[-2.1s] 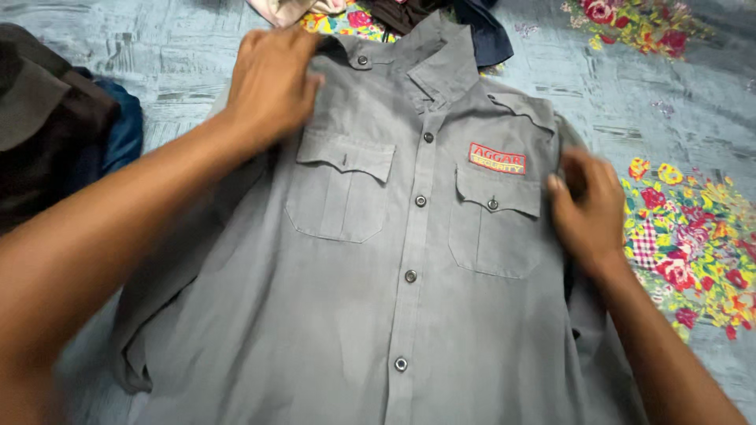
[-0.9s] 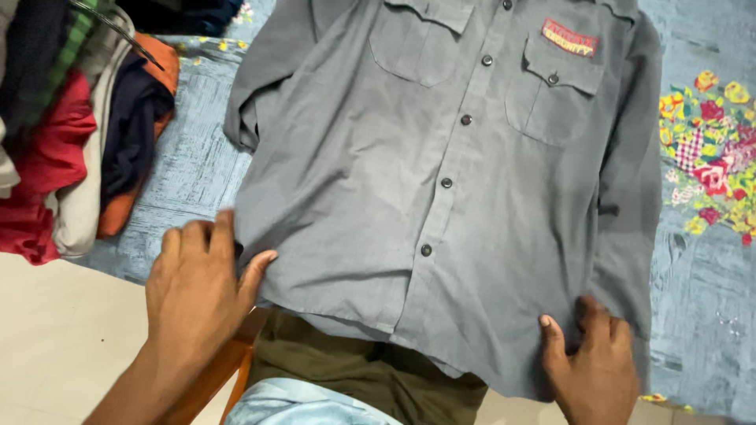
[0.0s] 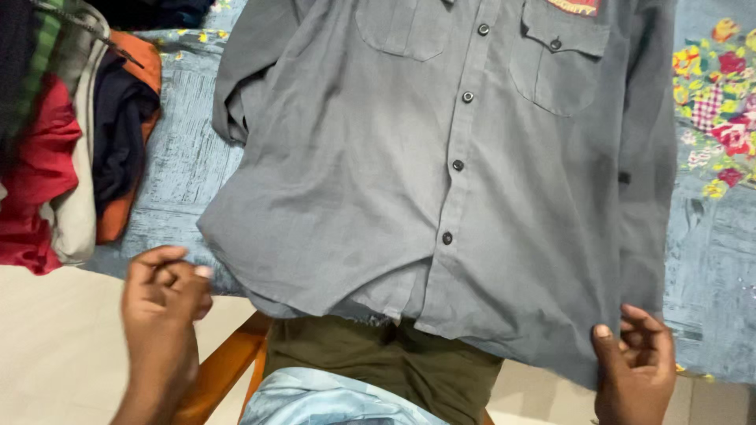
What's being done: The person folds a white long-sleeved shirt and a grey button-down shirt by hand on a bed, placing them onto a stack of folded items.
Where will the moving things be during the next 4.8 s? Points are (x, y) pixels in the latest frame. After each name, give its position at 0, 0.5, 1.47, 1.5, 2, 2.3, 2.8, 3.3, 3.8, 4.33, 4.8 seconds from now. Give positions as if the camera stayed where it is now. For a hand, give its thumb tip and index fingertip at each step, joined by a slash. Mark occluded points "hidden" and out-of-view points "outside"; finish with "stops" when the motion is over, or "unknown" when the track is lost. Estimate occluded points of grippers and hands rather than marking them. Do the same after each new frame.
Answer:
grey button-down shirt: (455, 124) (445, 125) (444, 129) (442, 129) (442, 132) (449, 128) (436, 116) (468, 98) (448, 97) (430, 94) (457, 89)
left hand: (205, 270)/(181, 252) (220, 233)/(202, 196) (393, 337)/(396, 314) (394, 338)/(396, 315) (374, 317)/(395, 290) (386, 316)/(386, 303) (493, 328)/(526, 277) (495, 303)/(513, 243) (344, 183)/(323, 143) (391, 107)/outside (240, 140)/(221, 103)
right hand: (599, 331)/(626, 313) (494, 327)/(485, 316) (430, 325)/(431, 298) (427, 325)/(429, 291) (429, 327)/(432, 320) (415, 337)/(420, 324) (675, 275)/(687, 285) outside (595, 155)/(608, 123) (610, 81)/(637, 52) (598, 78)/(650, 46)

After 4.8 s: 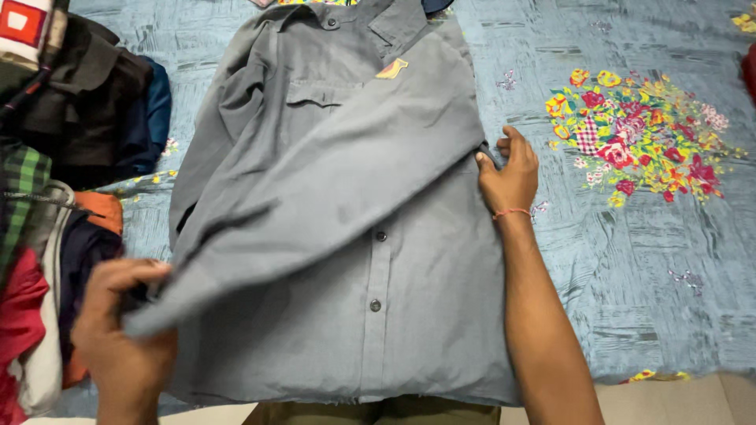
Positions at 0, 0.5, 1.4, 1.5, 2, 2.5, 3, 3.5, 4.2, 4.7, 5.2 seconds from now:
grey button-down shirt: (360, 201) (359, 205) (347, 197) (349, 196) (356, 194) (351, 194) (360, 201) (346, 201) (353, 197) (351, 199) (341, 194)
left hand: (186, 291)/(165, 270) (167, 373)/(199, 325) (441, 50)/(409, 40) (448, 54)/(424, 48) (443, 26)/(435, 19) (472, 112)/(490, 74) (232, 138)/(214, 104) (124, 93)/(114, 94) (223, 93)/(186, 40) (147, 74)/(147, 71) (355, 249)/(369, 232)
right hand: (481, 157)/(505, 128) (511, 143)/(517, 140) (502, 142)/(508, 133) (499, 145)/(506, 118) (514, 144)/(511, 127) (483, 145)/(485, 129) (477, 144)/(477, 143) (475, 147)/(474, 145) (478, 148)/(476, 145) (476, 147)/(475, 143) (448, 148)/(429, 141)

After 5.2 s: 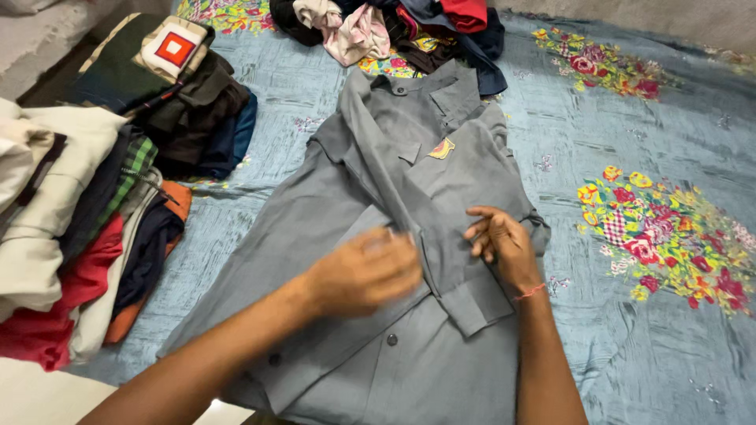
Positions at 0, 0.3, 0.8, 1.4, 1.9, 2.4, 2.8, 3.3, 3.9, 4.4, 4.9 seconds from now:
grey button-down shirt: (392, 236) (396, 237) (390, 229) (402, 239) (391, 247) (399, 249) (408, 254) (402, 270) (410, 228) (402, 230) (392, 254)
left hand: (399, 284)/(415, 271) (352, 180)/(358, 150) (344, 175)/(349, 159) (325, 175)/(326, 145) (356, 198)/(355, 167) (307, 237)/(293, 198) (247, 324)/(234, 300) (168, 376)/(167, 337) (257, 157)/(255, 147) (251, 272)/(247, 230) (200, 276)/(211, 229)
right hand: (489, 221)/(472, 212) (452, 308)/(454, 251) (552, 299)/(544, 285) (544, 398)/(559, 392) (506, 367)/(526, 346) (549, 380)/(570, 373) (554, 421)/(550, 395) outside (607, 269)/(610, 263) (556, 362)/(554, 350) (565, 348)/(563, 335)

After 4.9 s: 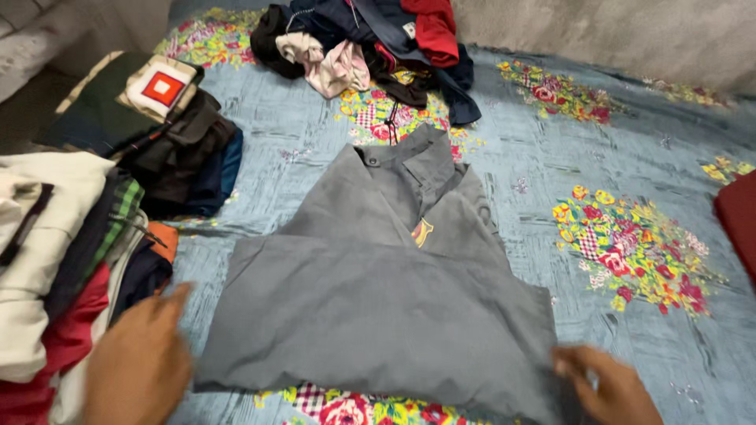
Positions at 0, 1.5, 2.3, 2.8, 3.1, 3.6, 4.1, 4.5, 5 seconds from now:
grey button-down shirt: (384, 289) (395, 319) (392, 313) (386, 309) (389, 308) (382, 312) (305, 313) (296, 302) (316, 302)
left hand: (180, 337)/(189, 284) (288, 291)/(306, 280) (330, 274)/(300, 235) (516, 406)/(502, 324) (514, 403)/(516, 365) (433, 377)/(439, 363) (264, 357)/(264, 347) (278, 360)/(282, 353) (346, 374)/(345, 388)
right hand: (559, 365)/(555, 353) (515, 326)/(487, 313) (480, 284)/(508, 262) (497, 279)/(522, 272) (507, 271)/(520, 275) (466, 226)/(459, 185) (263, 227)/(280, 190) (288, 270)/(279, 232) (361, 231)/(363, 211)

